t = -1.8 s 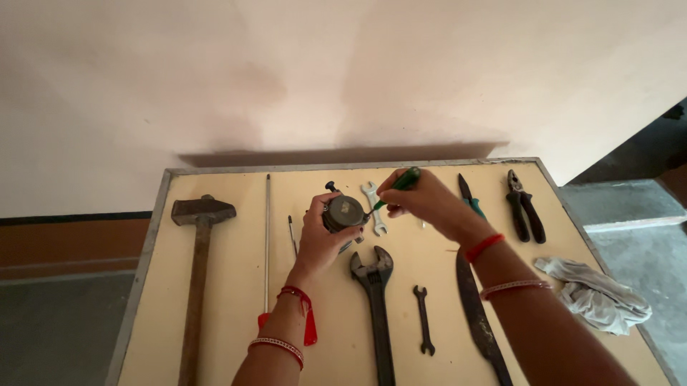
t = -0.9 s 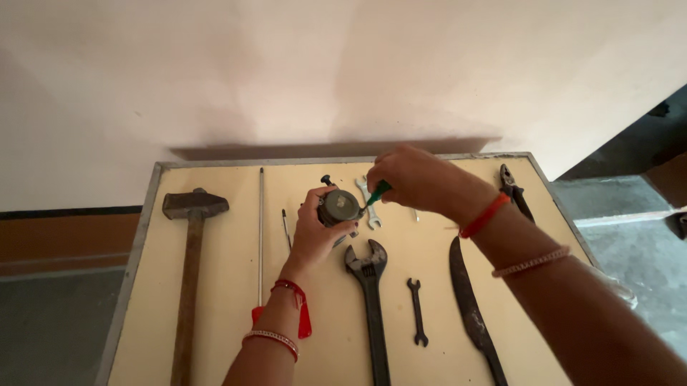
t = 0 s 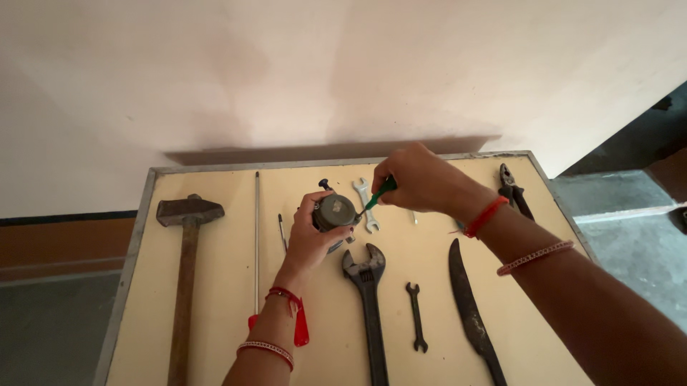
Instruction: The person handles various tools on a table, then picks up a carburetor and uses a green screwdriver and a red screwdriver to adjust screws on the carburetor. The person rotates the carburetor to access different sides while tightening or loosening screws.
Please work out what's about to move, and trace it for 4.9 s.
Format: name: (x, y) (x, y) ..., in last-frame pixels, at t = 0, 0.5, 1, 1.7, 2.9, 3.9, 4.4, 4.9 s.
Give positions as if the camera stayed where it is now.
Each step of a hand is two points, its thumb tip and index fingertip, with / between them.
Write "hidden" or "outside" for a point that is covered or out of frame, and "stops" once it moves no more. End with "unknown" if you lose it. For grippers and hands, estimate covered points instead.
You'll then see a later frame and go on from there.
gray metal carburetor: (335, 212) (334, 211) (338, 210) (342, 210) (350, 220) stops
small green screwdriver: (383, 190) (385, 190) (376, 197) hidden (377, 206) (359, 202) (353, 205) hidden
left hand: (350, 230)/(335, 198) (350, 228)/(332, 196) (355, 228)/(336, 195) (357, 228)/(342, 197) (365, 242)/(342, 203) (364, 245)/(344, 206) (364, 247)/(348, 208) (362, 239)/(333, 195)
right hand: (381, 201)/(379, 194) (382, 203)/(383, 196) (381, 207)/(383, 200) (388, 205)/(399, 209) (386, 208)/(385, 204) (361, 207)/(361, 201) (375, 201)/(354, 199) (352, 197)/(352, 193)

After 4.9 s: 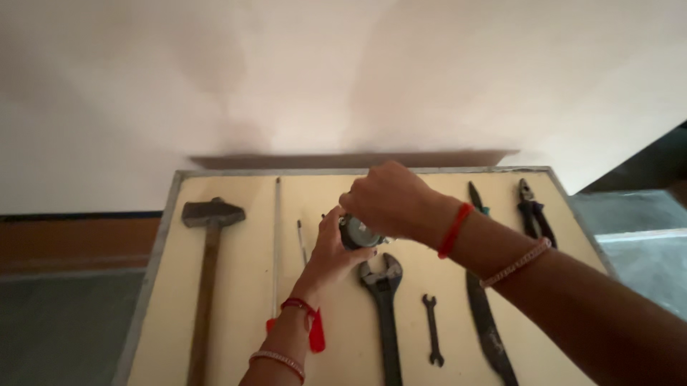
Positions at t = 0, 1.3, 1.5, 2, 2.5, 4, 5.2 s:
left hand: (375, 251)/(347, 206) (383, 260)/(363, 216) (384, 261)/(366, 216) (383, 257)/(365, 216) (379, 256)/(359, 214) (381, 252)/(365, 216) (384, 261)/(367, 218)
right hand: (368, 209)/(368, 206) (378, 219)/(381, 212) (381, 213)/(401, 229) (385, 217)/(393, 219) (376, 214)/(377, 211) (383, 222)/(389, 231) (390, 220)/(397, 221)

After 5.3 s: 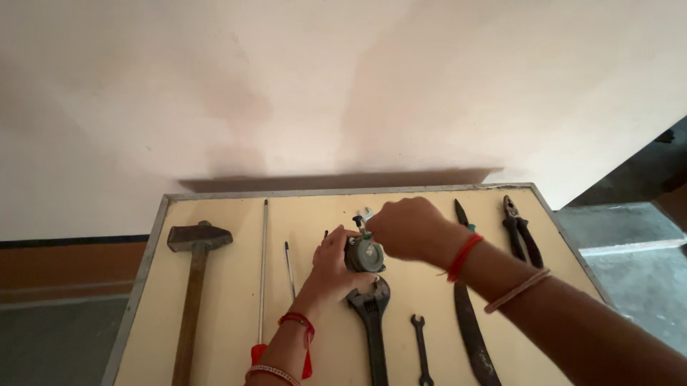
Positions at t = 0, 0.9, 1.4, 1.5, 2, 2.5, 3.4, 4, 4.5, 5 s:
gray metal carburetor: (364, 254) (359, 247) (356, 239) (357, 242) (350, 240) (342, 240) (316, 228) (340, 242) stops
small green screwdriver: (366, 234) (395, 242) (407, 266) (410, 270) (406, 266) (390, 270) stops
shorter red-handled screwdriver: (291, 280) (291, 280) (291, 280) (291, 280) (291, 280) (291, 280) (365, 278) (430, 196) (401, 219) (399, 217)
left hand: (375, 280)/(361, 241) (369, 270)/(352, 235) (369, 260)/(347, 227) (369, 263)/(349, 231) (365, 261)/(346, 228) (357, 260)/(339, 231) (332, 244)/(311, 218) (358, 259)/(333, 230) (361, 266)/(338, 233) (360, 265)/(338, 233)
right hand: (388, 238)/(389, 241) (390, 250)/(388, 252) (396, 265)/(394, 265) (399, 268)/(399, 267) (396, 264)/(399, 260) (373, 271)/(378, 270) (380, 292)/(381, 285) (461, 207)/(468, 191) (427, 227)/(429, 214) (424, 225)/(426, 214)

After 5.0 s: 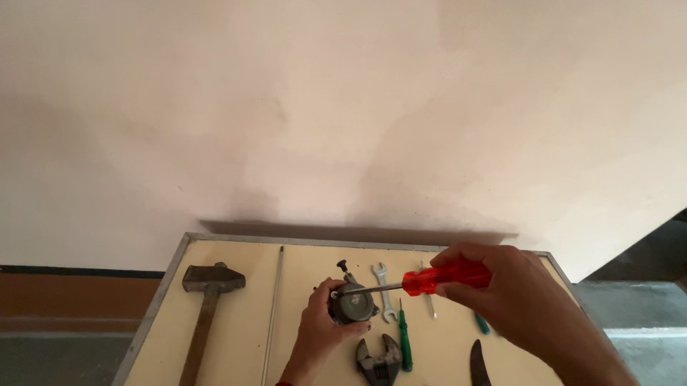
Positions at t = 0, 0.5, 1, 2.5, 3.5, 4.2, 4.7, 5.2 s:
gray metal carburetor: (352, 303) (356, 305) (355, 304) (353, 305) (356, 299) (360, 302) (340, 291) (341, 289)
shorter red-handled screwdriver: (415, 282) (413, 281) (416, 279) (408, 279) (396, 253) (390, 283) (391, 284) (392, 297)
left hand: (369, 325)/(349, 288) (372, 330)/(347, 287) (372, 328)/(347, 285) (368, 331)/(348, 290) (369, 326)/(350, 284) (373, 331)/(357, 286) (355, 315)/(336, 275) (351, 314)/(337, 274)
right hand: (439, 291)/(441, 279) (437, 290)/(441, 275) (449, 290)/(449, 278) (434, 291)/(439, 278) (406, 260)/(405, 245) (418, 282)/(396, 275) (408, 301)/(380, 279) (417, 313)/(389, 287)

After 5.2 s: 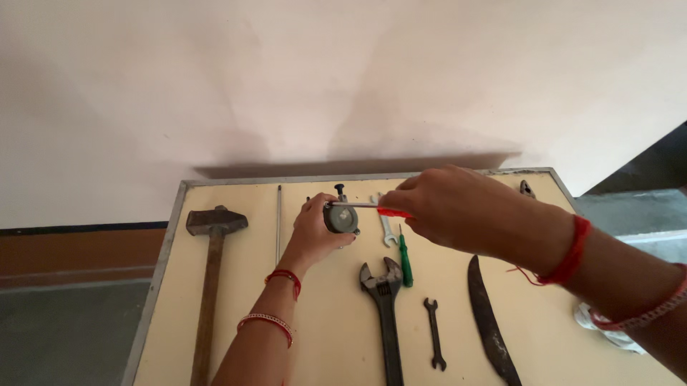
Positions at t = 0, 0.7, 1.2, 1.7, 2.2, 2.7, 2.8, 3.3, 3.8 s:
shorter red-handled screwdriver: (385, 210) (394, 219) (377, 224) (404, 221) (419, 214) (416, 215) (409, 220) (411, 216) (407, 215)
left hand: (353, 240)/(336, 205) (356, 235)/(328, 211) (354, 236)/(336, 214) (358, 238)/(338, 212) (361, 243)/(344, 218) (359, 238)/(335, 215) (355, 230)/(332, 210) (358, 239)/(340, 217) (356, 236)/(339, 215)
right hand: (411, 225)/(383, 204) (421, 227)/(406, 218) (422, 236)/(413, 231) (423, 229)/(415, 222) (428, 219)/(419, 214) (427, 217)/(424, 215) (422, 224)/(419, 221) (423, 222)/(446, 233) (415, 220)/(436, 225)

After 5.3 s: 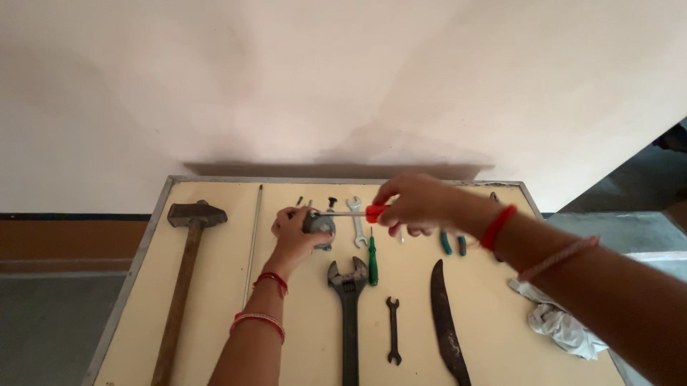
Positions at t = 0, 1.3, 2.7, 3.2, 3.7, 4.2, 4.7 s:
shorter red-handled screwdriver: (374, 213) (370, 218) (374, 220) (369, 217) (369, 213) (373, 214) (401, 233)
right hand: (385, 222)/(379, 215) (388, 220)/(362, 198) (390, 237)/(393, 222) (374, 223)/(387, 220) (378, 221)/(386, 224) (394, 223)/(389, 215) (410, 253)/(416, 249)

